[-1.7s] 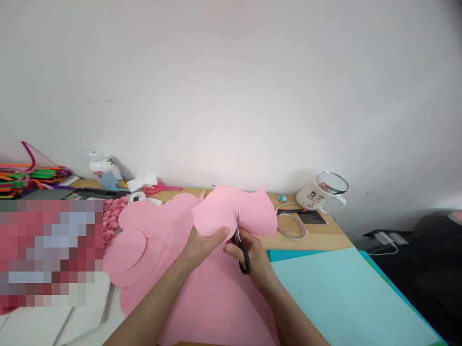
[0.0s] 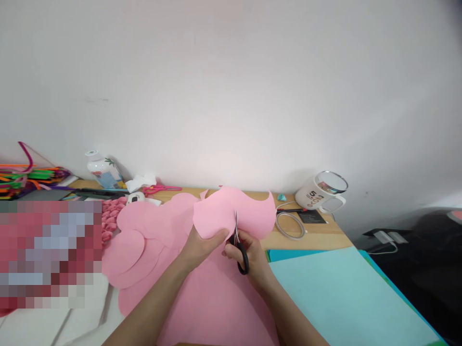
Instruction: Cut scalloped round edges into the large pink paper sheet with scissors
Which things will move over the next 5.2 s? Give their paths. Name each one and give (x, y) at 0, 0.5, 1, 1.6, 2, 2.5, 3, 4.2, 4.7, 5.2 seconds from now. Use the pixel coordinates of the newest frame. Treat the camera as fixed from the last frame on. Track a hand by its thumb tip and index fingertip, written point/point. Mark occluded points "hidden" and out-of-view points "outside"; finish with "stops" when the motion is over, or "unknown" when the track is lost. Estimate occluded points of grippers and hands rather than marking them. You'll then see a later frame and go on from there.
left hand: (227, 228)/(227, 219) (227, 229)/(226, 216) (225, 227)/(225, 217) (229, 229)/(230, 229) (230, 232)/(230, 220) (229, 229)/(230, 225) (228, 230)/(230, 226) (229, 231)/(230, 226) (229, 233)/(229, 229) (227, 231)/(227, 220)

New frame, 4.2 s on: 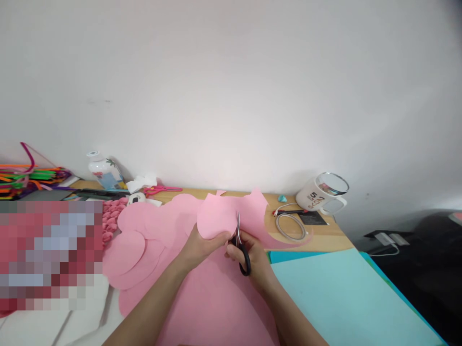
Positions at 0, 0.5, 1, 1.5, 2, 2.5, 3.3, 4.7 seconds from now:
left hand: (230, 232)/(231, 227) (230, 234)/(230, 230) (228, 232)/(228, 222) (228, 231)/(228, 225) (229, 232)/(228, 225) (229, 232)/(227, 229) (226, 226)/(226, 222) (223, 228)/(222, 219)

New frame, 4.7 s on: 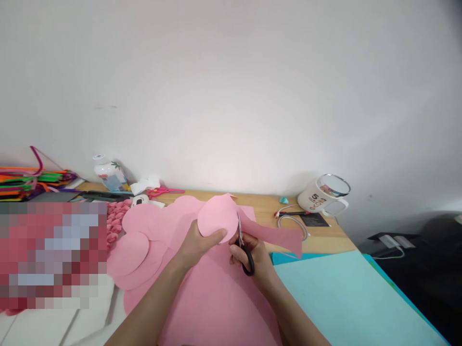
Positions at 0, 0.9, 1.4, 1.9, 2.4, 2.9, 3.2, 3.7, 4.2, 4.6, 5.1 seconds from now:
left hand: (226, 229)/(224, 220) (229, 233)/(228, 217) (228, 232)/(227, 219) (227, 230)/(225, 223) (225, 229)/(224, 223) (231, 229)/(230, 237) (231, 231)/(226, 243) (232, 236)/(230, 233) (230, 235)/(228, 234) (229, 234)/(228, 233) (229, 232)/(224, 236)

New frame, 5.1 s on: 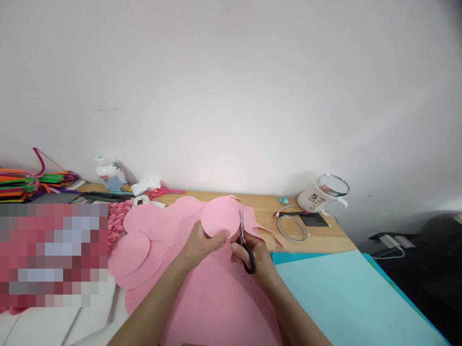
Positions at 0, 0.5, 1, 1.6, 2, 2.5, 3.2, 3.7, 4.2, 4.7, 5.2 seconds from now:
left hand: (229, 232)/(224, 236) (230, 235)/(223, 244) (230, 235)/(222, 243) (228, 233)/(220, 241) (228, 224)/(225, 241) (230, 234)/(224, 244) (230, 234)/(225, 242) (230, 235)/(226, 242) (229, 234)/(225, 240) (229, 230)/(223, 240) (231, 233)/(218, 246)

